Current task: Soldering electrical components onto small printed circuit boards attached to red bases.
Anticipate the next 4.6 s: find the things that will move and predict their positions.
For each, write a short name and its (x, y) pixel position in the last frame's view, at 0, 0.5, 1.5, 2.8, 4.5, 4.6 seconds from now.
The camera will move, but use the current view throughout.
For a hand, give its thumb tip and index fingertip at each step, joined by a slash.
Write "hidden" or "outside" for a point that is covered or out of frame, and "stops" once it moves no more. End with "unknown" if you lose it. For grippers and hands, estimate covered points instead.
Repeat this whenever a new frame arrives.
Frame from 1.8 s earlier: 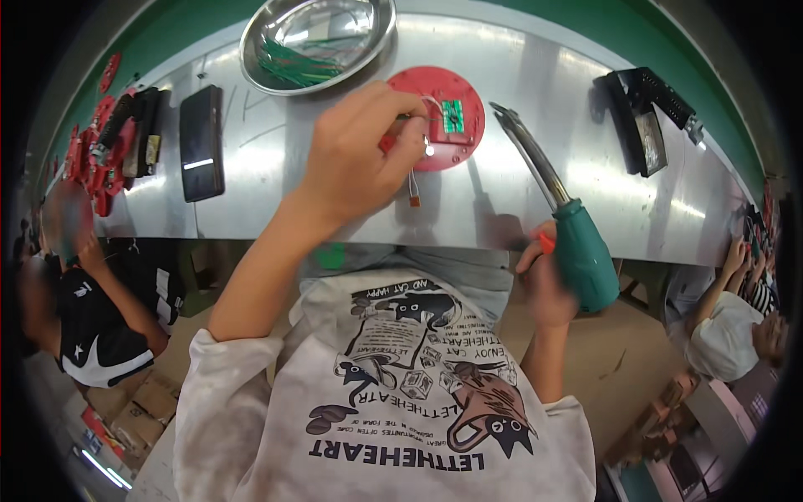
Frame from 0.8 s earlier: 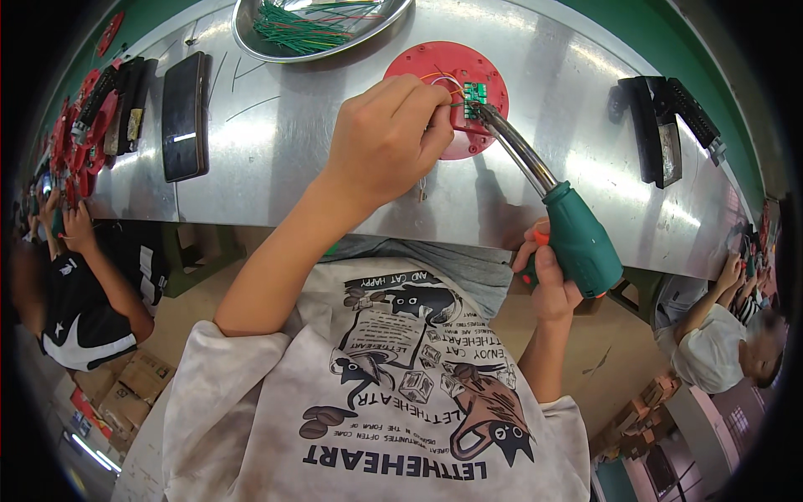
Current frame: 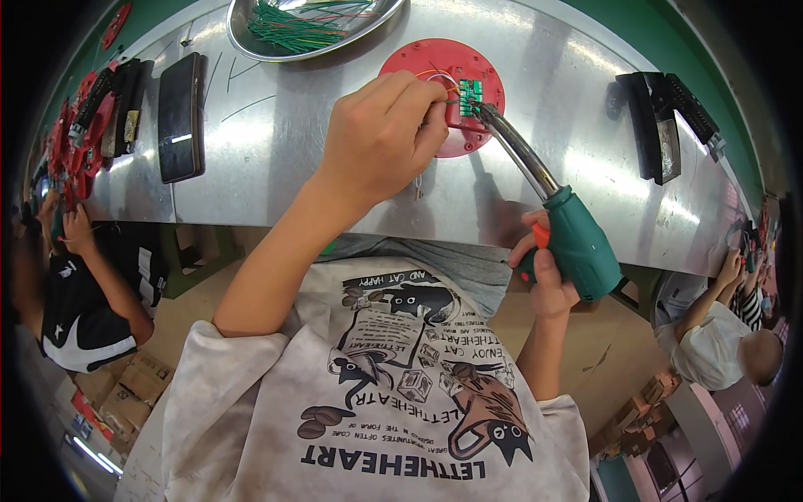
green soldering gun: (572, 222) (572, 219) (618, 213) (637, 240) (647, 247) (647, 248)
red base with circuit board: (115, 25) (115, 25) (115, 25) outside (480, 105) (480, 105)
left hand: (434, 105)/(438, 96) (441, 110)/(438, 105) (437, 109)/(432, 103) outside (483, 121)/(495, 95) (489, 133)/(508, 110)
right hand: (539, 253)/(541, 209) (541, 253)/(545, 214) (596, 231)/(586, 204) (615, 245)/(612, 222) (622, 249)/(617, 227) (622, 250)/(618, 228)

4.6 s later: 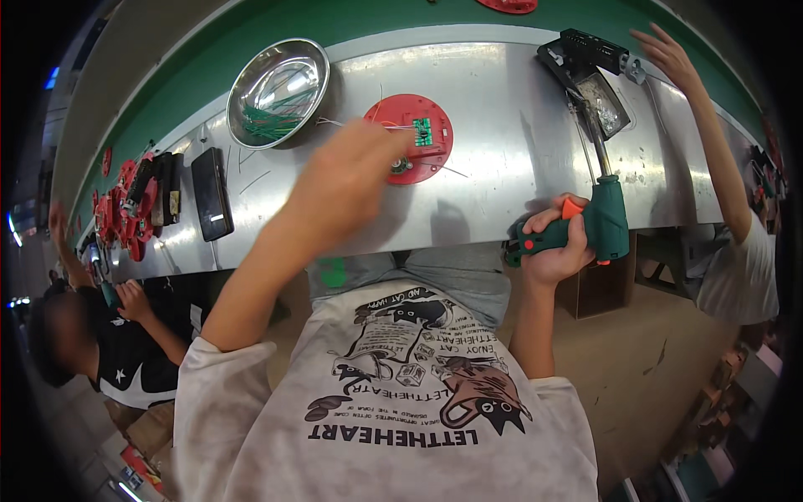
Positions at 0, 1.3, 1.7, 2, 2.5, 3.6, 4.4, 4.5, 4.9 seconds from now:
green soldering gun: (606, 207) (527, 213) (526, 212) (523, 208) (543, 208) (520, 215) (578, 187) (582, 182) (605, 203)
red base with circuit board: (409, 138) (409, 138) (409, 138) (409, 138) (409, 138) (409, 138) (409, 138) (409, 138) (429, 90)
left hand: (394, 163)/(403, 141) (399, 150)/(398, 143) (400, 150)/(398, 144) (401, 149)/(402, 143) (402, 149)/(401, 144) (401, 157)/(407, 141) (404, 160)/(410, 141) (405, 158)/(408, 138) (431, 113)/(435, 75)
right hand: (579, 218)/(570, 200) (510, 246)/(507, 219) (504, 242)/(503, 222) (508, 242)/(504, 216) (522, 239)/(520, 210) (502, 246)/(501, 217) (563, 209)/(550, 185) (570, 202)/(553, 182) (595, 210)/(572, 196)

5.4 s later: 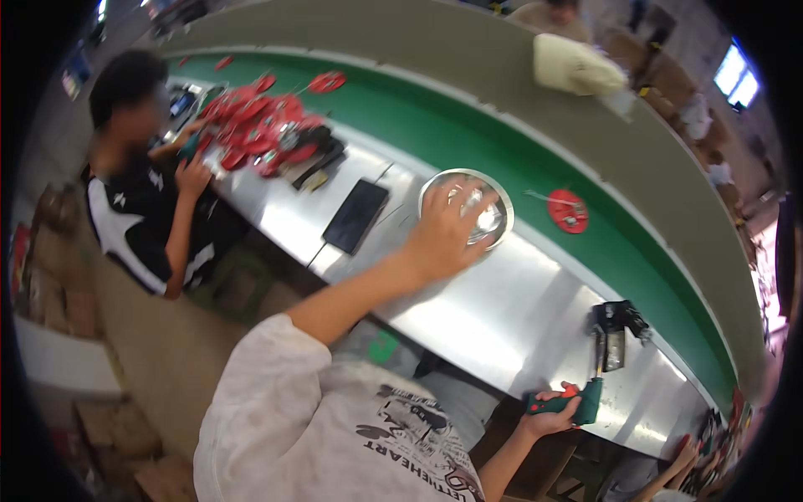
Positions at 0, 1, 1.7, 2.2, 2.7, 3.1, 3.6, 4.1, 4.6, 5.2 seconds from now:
green soldering gun: (590, 397) hidden (590, 391) (584, 393) (593, 395) (584, 395) (575, 393) (573, 387) (568, 391) (509, 399)
red base with circuit board: (326, 83) (351, 88) (486, 306) (474, 312) stops
thin green wire: hidden hidden hidden hidden hidden (471, 210) (471, 212) (471, 218) (477, 258) (482, 310)
left hand: (484, 238)/(489, 195) (362, 95)/(344, 86) (501, 311)/(508, 302) (449, 220)/(452, 217) (450, 227)/(452, 226) (459, 208)/(462, 205) (460, 213)/(461, 208) (459, 216)/(463, 212) (461, 218)/(466, 215) (472, 312)/(476, 307)
right hand: (580, 397)/(572, 383) (578, 418)/(566, 406) (576, 394)/(570, 383) (574, 394)/(568, 382) (580, 397)/(572, 384) (571, 399)/(568, 385) (557, 397)/(559, 382) (556, 393)/(557, 379) (549, 397)/(554, 380) (483, 409)/(492, 398)

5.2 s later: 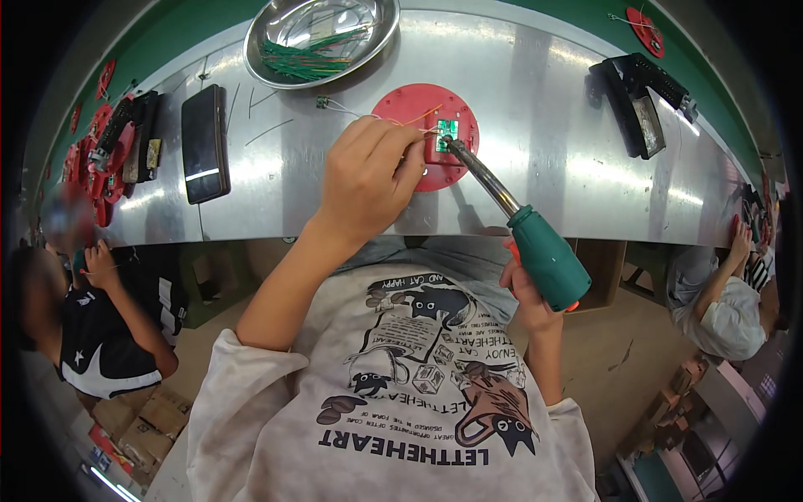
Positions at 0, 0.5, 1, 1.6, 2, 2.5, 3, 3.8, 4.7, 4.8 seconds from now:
green soldering gun: (540, 242) (542, 238) (544, 234) (567, 240) (547, 243) (560, 234) (608, 232) (643, 215) stops
red base with circuit board: (107, 79) (107, 79) (107, 79) (107, 79) (107, 79) (107, 79) (107, 79) (107, 79) outside outside
left hand: (417, 145)/(417, 135) (419, 144)/(419, 137) (421, 145)/(419, 141) (420, 146)/(420, 139) (417, 147)/(421, 141) (422, 147)/(421, 143) (420, 150)/(420, 145) outside outside outside
right hand: (510, 270)/(516, 248) (513, 267)/(516, 241) (517, 267)/(518, 232) (538, 268)/(540, 229) (518, 272)/(524, 231) (531, 264)/(534, 224) (584, 251)/(584, 216) (631, 219)/(610, 198) stops

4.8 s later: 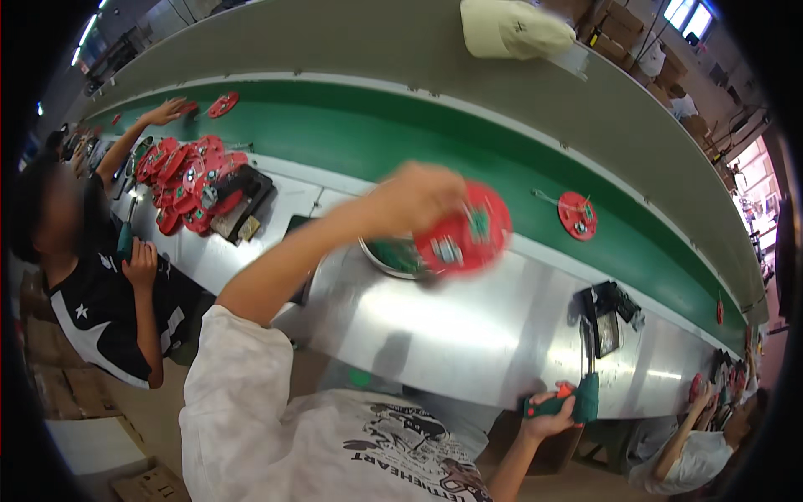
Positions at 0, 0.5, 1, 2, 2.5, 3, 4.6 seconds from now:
green soldering gun: (587, 394) (583, 392) (582, 392) (532, 415) (522, 411) (525, 412) (535, 410)
red base with circuit board: (462, 228) (459, 336) stops
left hand: (452, 207)/(450, 199) (427, 247)/(429, 239) (419, 229)/(416, 226) (447, 324)/(448, 317) (458, 339)/(457, 335) (448, 337)/(448, 333) (444, 337)/(443, 337)
right hand: (578, 398)/(568, 386) (571, 396)/(568, 380) (571, 397)/(566, 382) (510, 425)/(519, 401) (501, 425)/(505, 402) (502, 427)/(505, 403) (511, 424)/(513, 403)

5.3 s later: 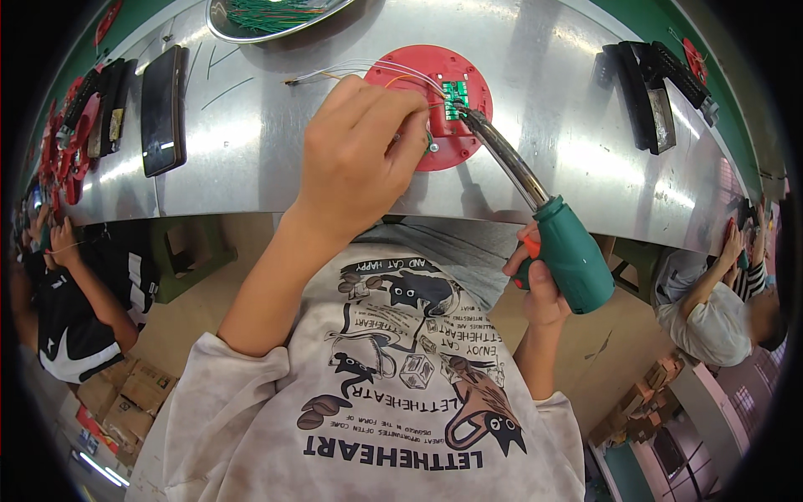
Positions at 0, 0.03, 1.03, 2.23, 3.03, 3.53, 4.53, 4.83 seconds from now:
green soldering gun: (566, 238) (567, 240) (621, 223) (646, 210) (640, 200) (639, 204) (571, 245) (571, 245)
red base with circuit board: hidden hidden hidden outside (419, 94) (429, 117) stops
left hand: (414, 118)/(424, 104) (416, 119)/(424, 106) (422, 123)/(428, 117) outside (430, 77)/(425, 66) outside (427, 128)/(429, 117) (427, 129)/(429, 122)
right hand: (533, 266)/(534, 218) (534, 266)/(534, 220) (591, 245)/(585, 205) (629, 213)/(610, 196) (629, 209)/(608, 186) (624, 210)/(607, 186) (528, 267)/(535, 232) (534, 269)/(538, 233)

